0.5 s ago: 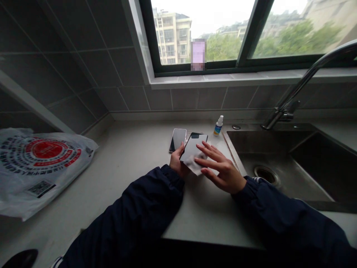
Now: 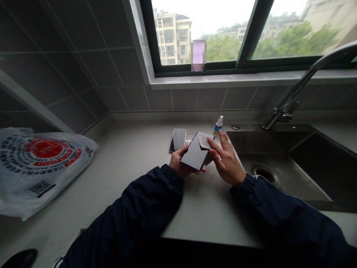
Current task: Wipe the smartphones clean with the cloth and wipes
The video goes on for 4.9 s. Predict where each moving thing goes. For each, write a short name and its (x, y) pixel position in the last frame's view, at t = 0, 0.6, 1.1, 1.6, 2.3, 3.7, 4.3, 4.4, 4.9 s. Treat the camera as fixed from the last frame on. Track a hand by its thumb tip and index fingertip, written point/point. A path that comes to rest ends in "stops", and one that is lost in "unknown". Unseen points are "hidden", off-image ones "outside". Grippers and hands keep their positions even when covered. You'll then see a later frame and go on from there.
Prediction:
white-backed smartphone: (197, 151) (197, 152) (195, 149) (195, 150) (202, 161) (202, 158) (199, 154) (198, 153) (195, 151)
light grey cleaning cloth: (205, 141) (200, 145) (197, 151) (199, 145) (215, 145) (207, 138) (202, 143) (199, 146) (194, 161)
left hand: (189, 144)/(205, 145) (190, 145)/(205, 148) (186, 143)/(203, 147) (186, 144)/(203, 147) (197, 151)/(209, 152) (196, 148)/(208, 152) (190, 144)/(206, 146) (189, 144)/(205, 145) (184, 142)/(205, 146)
right hand: (211, 152)/(208, 138) (204, 162)/(200, 143) (203, 165)/(197, 151) (204, 161)/(200, 145) (206, 157)/(206, 137) (207, 155)/(206, 136) (207, 155)/(201, 143) (206, 157)/(199, 146) (198, 181)/(188, 163)

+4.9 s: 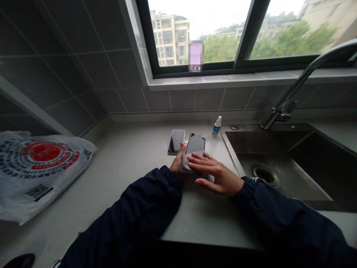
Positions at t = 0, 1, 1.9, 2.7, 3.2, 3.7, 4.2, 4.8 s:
white-backed smartphone: (194, 152) (198, 155) (200, 157) (190, 148) (193, 151) (197, 154) (201, 156) (205, 164)
light grey cleaning cloth: (193, 162) (194, 152) (200, 150) (191, 162) (191, 164) (191, 163) (198, 153) (215, 144)
left hand: (183, 143)/(204, 147) (183, 144)/(202, 143) (187, 144)/(204, 143) (179, 141)/(199, 142) (181, 142)/(203, 148) unknown
right hand: (197, 182)/(187, 164) (196, 171)/(191, 150) (199, 167)/(195, 146) (200, 170)/(191, 164) (197, 182)/(186, 164) (196, 183)/(184, 164) (197, 170)/(190, 154) (205, 157)/(206, 138)

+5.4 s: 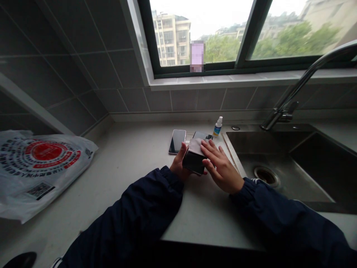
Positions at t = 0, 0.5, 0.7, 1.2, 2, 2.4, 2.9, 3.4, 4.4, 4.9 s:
white-backed smartphone: (197, 154) (193, 151) (194, 151) (195, 150) (201, 153) (202, 154) (204, 158) (205, 162) (207, 164) (198, 152)
light grey cleaning cloth: (198, 147) (190, 159) (191, 162) (191, 161) (197, 161) (197, 161) (204, 152) (215, 143) (213, 142) (196, 149)
left hand: (184, 143)/(202, 143) (177, 140)/(197, 143) (178, 140)/(198, 142) (180, 140)/(199, 142) (181, 143)/(207, 147) (181, 143)/(208, 149) (190, 146)/(208, 148) (198, 156)/(211, 143) (200, 157)/(214, 147) (186, 143)/(203, 143)
right hand: (204, 161)/(199, 145) (200, 174)/(192, 158) (199, 178)/(190, 163) (197, 178)/(188, 162) (195, 183)/(186, 161) (195, 181)/(185, 164) (198, 169)/(193, 150) (205, 158)/(207, 137) (212, 153)/(213, 135) (204, 162)/(197, 149)

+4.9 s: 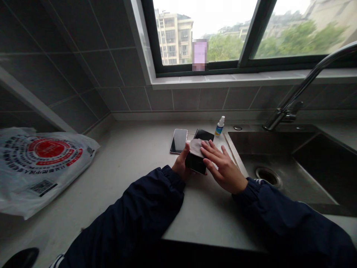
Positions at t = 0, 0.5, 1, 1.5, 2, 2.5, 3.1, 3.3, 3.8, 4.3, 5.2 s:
white-backed smartphone: (200, 152) (198, 150) (199, 149) (196, 145) (196, 145) (200, 137) (198, 143) (196, 144) (189, 146) (194, 152) (199, 163)
light grey cleaning cloth: (198, 148) (194, 164) (195, 160) (195, 158) (197, 157) (211, 158) (206, 168) (206, 169) (205, 179) (227, 141) (201, 153)
left hand: (188, 143)/(205, 143) (180, 139)/(203, 142) (182, 140)/(199, 141) (179, 139)/(197, 137) (184, 140)/(199, 137) (189, 142)/(191, 136) (185, 138)/(192, 141) (180, 139)/(194, 140) (175, 139)/(196, 138) (182, 142)/(205, 147) (185, 144)/(209, 150)
right hand: (205, 161)/(198, 148) (199, 177)/(189, 168) (201, 171)/(194, 166) (202, 168)/(194, 159) (205, 166)/(197, 152) (212, 156)/(209, 147) (209, 155)/(206, 149) (207, 159)/(203, 154) (202, 167)/(200, 165) (228, 138)/(225, 135) (201, 180)/(189, 169)

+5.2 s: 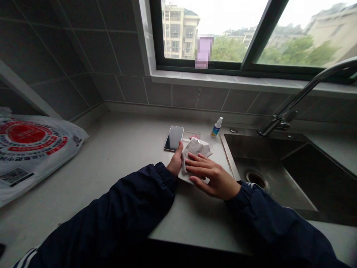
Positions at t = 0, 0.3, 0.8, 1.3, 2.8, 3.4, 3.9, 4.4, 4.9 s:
white-backed smartphone: (193, 162) (193, 160) (194, 164) (194, 166) (194, 169) (193, 168) (194, 169) (195, 171) (195, 174)
light grey cleaning cloth: (196, 153) (189, 165) (194, 156) (195, 155) (195, 155) (194, 155) (194, 154) (197, 153) (201, 154)
left hand: (181, 141)/(204, 150) (179, 140)/(201, 151) (182, 143)/(204, 147) (183, 143)/(202, 145) (188, 144)/(204, 148) (186, 143)/(204, 147) (187, 144)/(206, 148) (189, 145)/(213, 161) (191, 146)/(215, 168)
right hand: (193, 179)/(182, 168) (194, 185)/(184, 182) (191, 175)/(185, 154) (192, 172)/(188, 152) (195, 164)/(191, 149) (193, 167)/(190, 150) (195, 164)/(192, 150) (201, 157)/(199, 149) (205, 152)/(204, 147)

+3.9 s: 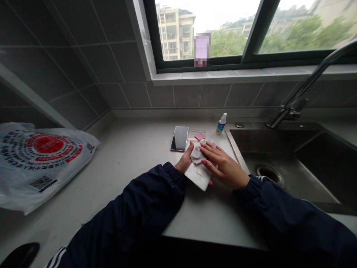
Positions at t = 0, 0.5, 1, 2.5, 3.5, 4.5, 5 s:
light grey cleaning cloth: (201, 153) (203, 151) (208, 151) (210, 155) (205, 152) (210, 152) (204, 151)
left hand: (193, 143)/(212, 145) (194, 144)/(220, 158) (197, 145)/(223, 164) (190, 143)/(218, 154) (195, 142)/(220, 155) (192, 144)/(213, 151) (194, 146)/(216, 152)
right hand: (203, 162)/(198, 148) (207, 155)/(205, 147) (212, 149)/(210, 145) (212, 153)/(209, 154) (207, 156)/(203, 146) (202, 173)/(192, 157) (206, 158)/(202, 147)

